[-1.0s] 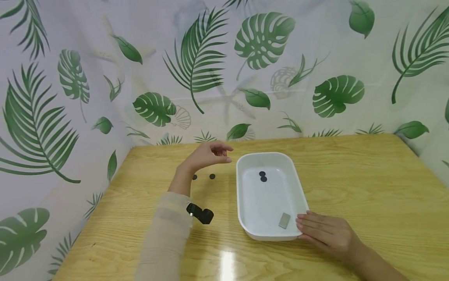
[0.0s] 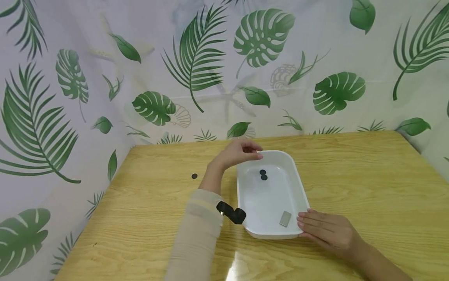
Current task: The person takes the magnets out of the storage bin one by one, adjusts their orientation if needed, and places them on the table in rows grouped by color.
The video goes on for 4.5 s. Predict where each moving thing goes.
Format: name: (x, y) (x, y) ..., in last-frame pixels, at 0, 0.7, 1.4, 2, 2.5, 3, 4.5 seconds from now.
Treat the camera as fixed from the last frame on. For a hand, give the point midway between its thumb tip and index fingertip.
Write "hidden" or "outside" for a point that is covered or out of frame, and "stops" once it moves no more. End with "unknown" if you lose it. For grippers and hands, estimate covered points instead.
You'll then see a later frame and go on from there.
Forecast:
black round magnet: (264, 177) (264, 177) (264, 177) (265, 178) (269, 181) (273, 184) (281, 185)
left hand: (266, 153) (273, 160) (270, 172) (268, 175) (271, 178) (276, 181) (284, 183)

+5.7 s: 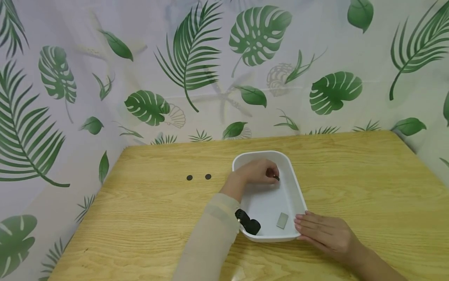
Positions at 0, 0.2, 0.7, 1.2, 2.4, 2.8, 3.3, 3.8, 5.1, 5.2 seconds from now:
black round magnet: (277, 179) (278, 175) (277, 169) (278, 165) (262, 163) (252, 167) (235, 175) (216, 177) (206, 184) (206, 185)
left hand: (280, 176) (280, 172) (281, 169) (282, 166) (266, 163) (257, 167) (241, 174) (225, 176) (217, 182) (217, 183)

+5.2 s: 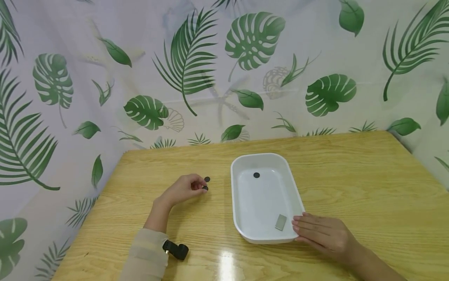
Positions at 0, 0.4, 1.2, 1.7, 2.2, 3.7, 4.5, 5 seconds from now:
left hand: (215, 185) (216, 189) (216, 190) (216, 190) (217, 185) (243, 159) (260, 152) (264, 156)

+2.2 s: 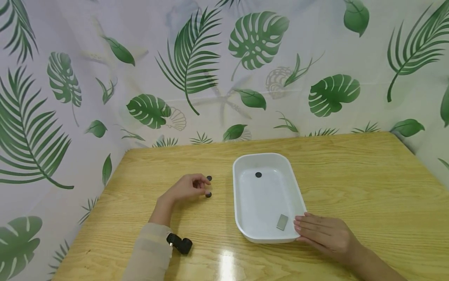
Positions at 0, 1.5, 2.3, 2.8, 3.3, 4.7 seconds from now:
black round magnet: (258, 175) (258, 175) (258, 175) (258, 175) (258, 175) (273, 189)
left hand: (218, 185) (246, 158) (263, 152) (266, 156) (262, 167) (273, 185)

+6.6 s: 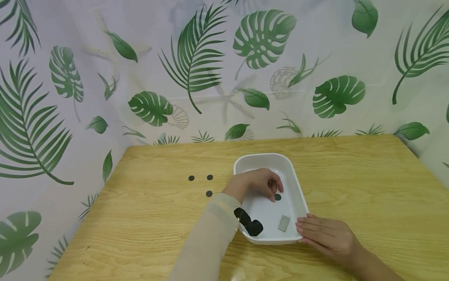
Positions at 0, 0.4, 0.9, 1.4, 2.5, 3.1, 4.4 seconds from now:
black round magnet: (278, 197) (279, 197) (282, 192) (282, 179) (267, 171) (247, 170) (207, 180)
left hand: (280, 192) (280, 193) (283, 188) (284, 177) (270, 170) (252, 169) (216, 179)

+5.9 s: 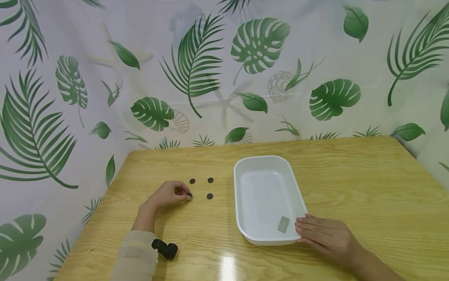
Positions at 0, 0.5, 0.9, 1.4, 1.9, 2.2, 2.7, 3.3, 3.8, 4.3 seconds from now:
left hand: (200, 192) (199, 193) (200, 193) (200, 191) (203, 181) (207, 178) (222, 167) (248, 159) (268, 163) (283, 180)

